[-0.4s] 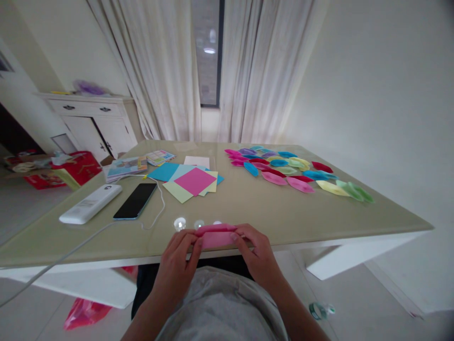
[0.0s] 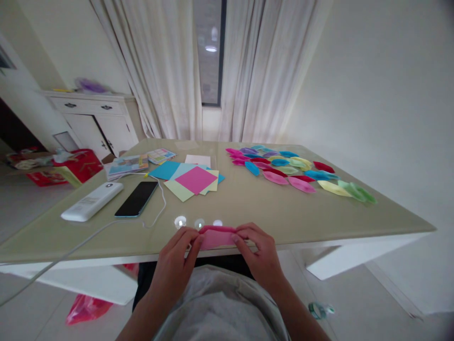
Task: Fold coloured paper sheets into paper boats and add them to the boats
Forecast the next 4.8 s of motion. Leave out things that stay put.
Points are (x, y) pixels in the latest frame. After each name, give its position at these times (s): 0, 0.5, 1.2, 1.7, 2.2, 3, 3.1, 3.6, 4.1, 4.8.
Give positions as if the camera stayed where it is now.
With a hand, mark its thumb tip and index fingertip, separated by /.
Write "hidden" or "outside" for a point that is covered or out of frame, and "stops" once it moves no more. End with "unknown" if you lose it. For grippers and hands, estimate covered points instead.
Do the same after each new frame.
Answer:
pink paper boat: (217, 238) (219, 239) (218, 239) (219, 239) (217, 239) (216, 241) (216, 239) (216, 246) (213, 250) (215, 277)
left hand: (200, 237)/(203, 242) (203, 240)/(205, 241) (203, 241)/(205, 240) (205, 251)/(209, 243) (200, 251)/(208, 247) (200, 257)/(204, 257) (197, 253)/(202, 256) (202, 257)/(203, 264) (214, 271)/(219, 255) (218, 268)/(215, 273)
right hand: (234, 234)/(232, 241) (233, 234)/(231, 242) (232, 239)/(229, 243) (231, 236)/(231, 242) (229, 249)/(224, 244) (230, 248)/(229, 247) (231, 248)/(231, 248) (232, 247)/(231, 255) (220, 267)/(222, 262) (220, 273)/(223, 268)

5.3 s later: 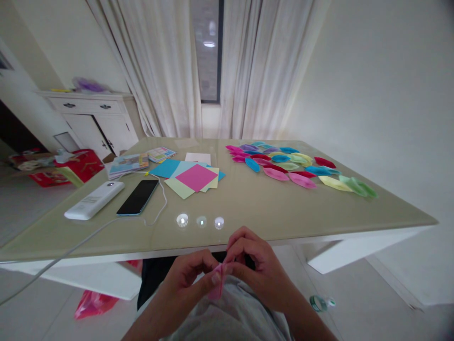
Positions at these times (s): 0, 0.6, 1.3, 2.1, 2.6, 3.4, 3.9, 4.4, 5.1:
pink paper boat: (217, 279) (216, 272) (216, 283) (214, 266) (215, 247) (218, 249) stops
left hand: (220, 273)/(217, 283) (218, 268)/(220, 269) (219, 268)/(217, 278) (215, 255)/(218, 265) (189, 258)/(195, 242) (198, 267)/(210, 260) (201, 262)/(211, 261) (195, 264)/(201, 256) (196, 259)/(199, 252)
right hand: (221, 266)/(225, 268) (225, 271)/(225, 270) (220, 272)/(224, 271) (218, 270)/(223, 272) (245, 263)/(246, 267) (233, 261)/(229, 265) (229, 255)/(227, 262) (231, 258)/(235, 259) (230, 260)/(236, 263)

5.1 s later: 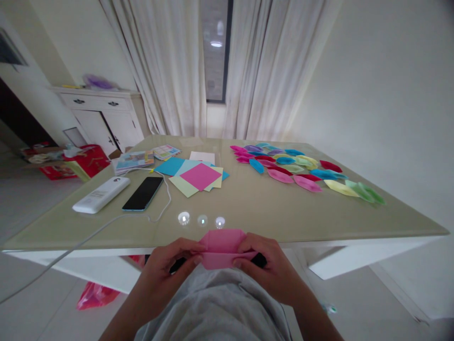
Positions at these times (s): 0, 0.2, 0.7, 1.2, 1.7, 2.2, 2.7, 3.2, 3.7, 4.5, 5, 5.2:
pink paper boat: (222, 249) (223, 250) (220, 241) (222, 221) (219, 231) (220, 234) (216, 232) (217, 240) (218, 234) (219, 232) (217, 236) (217, 237)
left hand: (199, 257)/(203, 250) (201, 260)/(209, 252) (190, 251)/(203, 245) (214, 264)/(224, 247) (197, 239)/(204, 223) (201, 237)/(206, 236) (203, 233)/(207, 232) (202, 248)/(209, 248) (206, 236)/(207, 236) (207, 242)/(211, 235) (205, 240)/(209, 236) (204, 243)/(208, 241)
right hand: (234, 260)/(239, 263) (233, 262)/(237, 264) (242, 242)/(237, 242) (216, 259)/(216, 236) (240, 239)/(230, 238) (237, 237)/(229, 230) (231, 234)/(225, 233) (231, 247)/(224, 241) (231, 235)/(227, 237) (230, 230)/(229, 233) (231, 236)/(226, 234) (229, 238)/(226, 237)

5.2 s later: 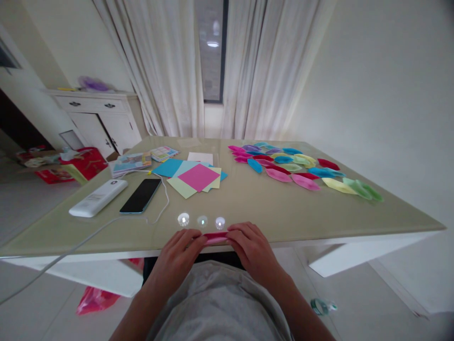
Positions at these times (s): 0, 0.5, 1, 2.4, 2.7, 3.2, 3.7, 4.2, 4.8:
pink paper boat: (216, 238) (216, 238) (214, 247) (215, 248) (218, 249) (219, 251) (222, 258) (219, 256) (219, 263)
left hand: (202, 244)/(207, 241) (204, 245)/(209, 243) (202, 250)/(205, 251) (194, 251)/(199, 256) (202, 258)/(212, 253) (210, 257)/(219, 249) (209, 259)/(218, 263) (203, 253)/(210, 251) (206, 258)/(211, 267)
right hand: (228, 238)/(224, 238) (227, 239)/(225, 240) (227, 243)/(222, 250) (232, 249)/(231, 244) (229, 252)/(226, 250) (221, 256)/(220, 256) (221, 267)/(222, 256) (223, 256)/(220, 250) (229, 255)/(226, 256)

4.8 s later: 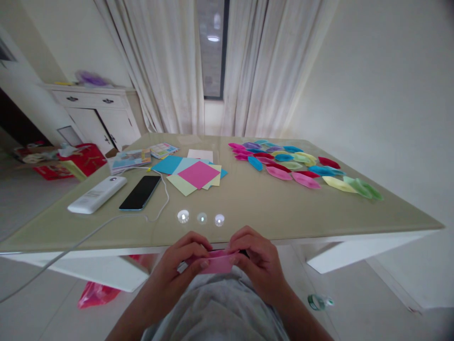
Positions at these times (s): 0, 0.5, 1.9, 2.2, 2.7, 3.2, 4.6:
pink paper boat: (219, 261) (218, 259) (218, 247) (220, 247) (221, 246) (225, 252) (288, 182)
left hand: (206, 256)/(210, 265) (211, 261)/(213, 269) (201, 252)/(203, 264) (198, 249)/(201, 253) (196, 244)/(202, 237) (217, 251)/(226, 255) (197, 271)/(192, 283)
right hand: (229, 254)/(226, 255) (221, 263)/(219, 257) (234, 245)/(234, 248) (240, 244)/(239, 248) (244, 241)/(242, 239) (231, 254)/(235, 256) (293, 186)/(293, 179)

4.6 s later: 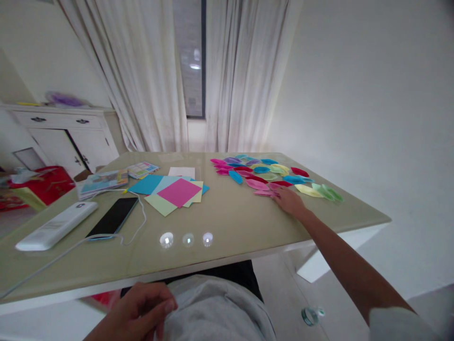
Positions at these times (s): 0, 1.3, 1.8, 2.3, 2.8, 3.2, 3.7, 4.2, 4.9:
pink paper boat: (265, 192) (213, 196) (214, 196) (265, 176) (283, 185) (299, 193) stops
magenta paper sheet: (179, 192) (179, 192) (179, 192) (179, 192) (182, 191) (177, 184) (171, 190) stops
left hand: (176, 300)/(171, 316) (208, 192)/(206, 189) (209, 192)/(206, 189) (203, 192)/(200, 186) (188, 201)/(183, 194) (176, 191)/(173, 186) (182, 198)/(174, 188) (185, 203)/(185, 196) (191, 197)/(190, 195)
right hand: (271, 195)/(270, 189) (222, 194)/(226, 202) (223, 195)/(222, 194) (273, 180)/(277, 177) unknown

